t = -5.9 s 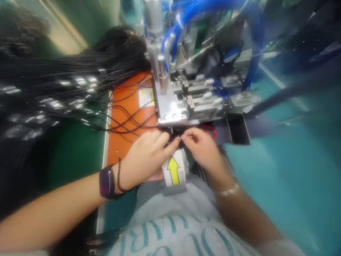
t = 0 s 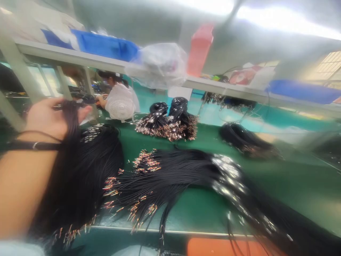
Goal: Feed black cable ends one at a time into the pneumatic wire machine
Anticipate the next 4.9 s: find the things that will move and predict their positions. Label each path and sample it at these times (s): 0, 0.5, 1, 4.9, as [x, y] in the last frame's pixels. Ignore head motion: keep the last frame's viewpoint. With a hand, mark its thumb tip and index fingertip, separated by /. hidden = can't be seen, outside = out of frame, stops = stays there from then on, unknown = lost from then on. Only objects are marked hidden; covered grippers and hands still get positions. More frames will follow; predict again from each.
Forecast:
bundle of black cables: hidden [197, 150] [295, 236] hidden

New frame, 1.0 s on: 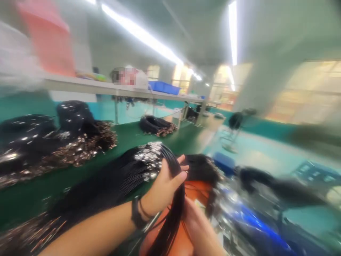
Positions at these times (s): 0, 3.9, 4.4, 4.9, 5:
bundle of black cables: [177, 186] hidden hidden [155, 178] [161, 182]

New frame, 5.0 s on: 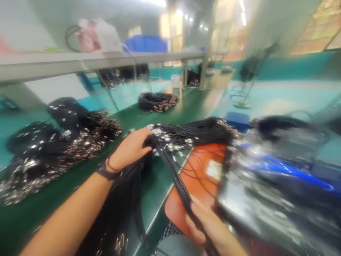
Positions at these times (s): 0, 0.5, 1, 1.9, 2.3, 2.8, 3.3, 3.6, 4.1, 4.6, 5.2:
bundle of black cables: [165, 156] [179, 153] [192, 163] [190, 172] [187, 161] [184, 164] [184, 164] [185, 169] [188, 156] [192, 163] [194, 168]
left hand: [153, 147]/[156, 137] [163, 135]/[174, 129] [185, 151]/[186, 152] [184, 153]/[192, 154] [176, 142]/[185, 142] [173, 143]/[181, 144] [175, 147]/[188, 149] [184, 158]/[189, 160] [201, 179]/[210, 182] [216, 201]/[214, 199] [213, 204]/[212, 205]
right hand: [192, 203]/[180, 202] [207, 225]/[190, 213] [209, 194]/[190, 207] [198, 170]/[193, 173] [201, 175]/[193, 172] [197, 171]/[189, 165] [197, 175]/[187, 175] [196, 180]/[184, 181] [224, 201]/[212, 209] [227, 220]/[216, 232] [226, 220]/[219, 226]

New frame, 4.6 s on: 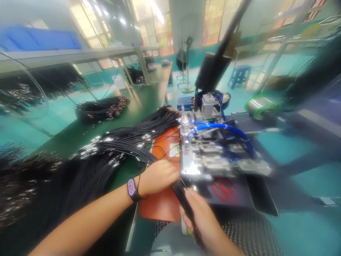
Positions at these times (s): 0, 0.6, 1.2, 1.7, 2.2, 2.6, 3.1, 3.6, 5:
bundle of black cables: [147, 158] [151, 161] [148, 161] [152, 168] [152, 168] [152, 168] [152, 168] [155, 165] [159, 168]
left hand: [176, 178]/[175, 177] [177, 181]/[177, 183] [184, 187]/[180, 184] [183, 190]/[188, 187] [182, 192]/[184, 192] [185, 189]/[180, 191] [184, 189]/[181, 192] [184, 188]/[191, 185] [187, 191]/[196, 188]
right hand: [185, 188]/[182, 204] [186, 189]/[183, 197] [194, 193]/[191, 192] [191, 187]/[192, 183] [192, 191]/[191, 189] [197, 188]/[196, 186] [193, 190]/[190, 192] [197, 186]/[197, 190] [200, 186]/[200, 188]

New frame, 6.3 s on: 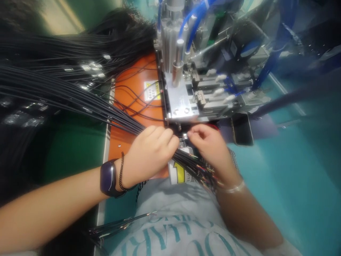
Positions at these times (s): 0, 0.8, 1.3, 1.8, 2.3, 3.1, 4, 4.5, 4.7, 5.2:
bundle of black cables: [117, 117] [102, 116] [104, 111] [109, 114] [107, 121] [108, 120] [114, 117] [116, 120] [116, 119] [120, 120]
left hand: [170, 144]/[171, 145] [161, 152]/[165, 152] [163, 137]/[166, 138] [167, 139]/[165, 139] [165, 146]/[178, 137] [165, 140]/[166, 142] [169, 142]/[180, 135] [174, 144]/[182, 136] [174, 144]/[182, 137] [175, 143]/[185, 136]
right hand: [188, 133]/[189, 137] [189, 157]/[176, 156] [182, 147]/[176, 141] [183, 148]/[176, 146] [193, 148]/[186, 146] [187, 137]/[184, 136] [187, 138]/[187, 141] [189, 137]/[190, 141] [189, 137]/[190, 141] [189, 133]/[188, 134]

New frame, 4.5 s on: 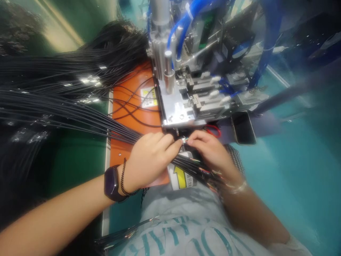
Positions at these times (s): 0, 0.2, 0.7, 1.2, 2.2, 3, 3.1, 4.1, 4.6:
bundle of black cables: [115, 130] [115, 129] [118, 130] [120, 131] [114, 131] [114, 131] [115, 132] [111, 133] [108, 126]
left hand: [173, 150]/[181, 141] [173, 150]/[181, 141] [174, 149]/[184, 141] [172, 150]/[184, 141] [175, 151]/[177, 144] [170, 156]/[171, 151] [167, 157]/[169, 154] [159, 159]/[165, 158] [164, 150]/[170, 145]
right hand: [188, 141]/[189, 145] [188, 141]/[189, 144] [188, 137]/[187, 138] [188, 138]/[188, 140] [189, 136]/[188, 138] [189, 139]/[188, 142] [188, 141]/[188, 144] [193, 164]/[183, 166] [185, 149]/[176, 146]

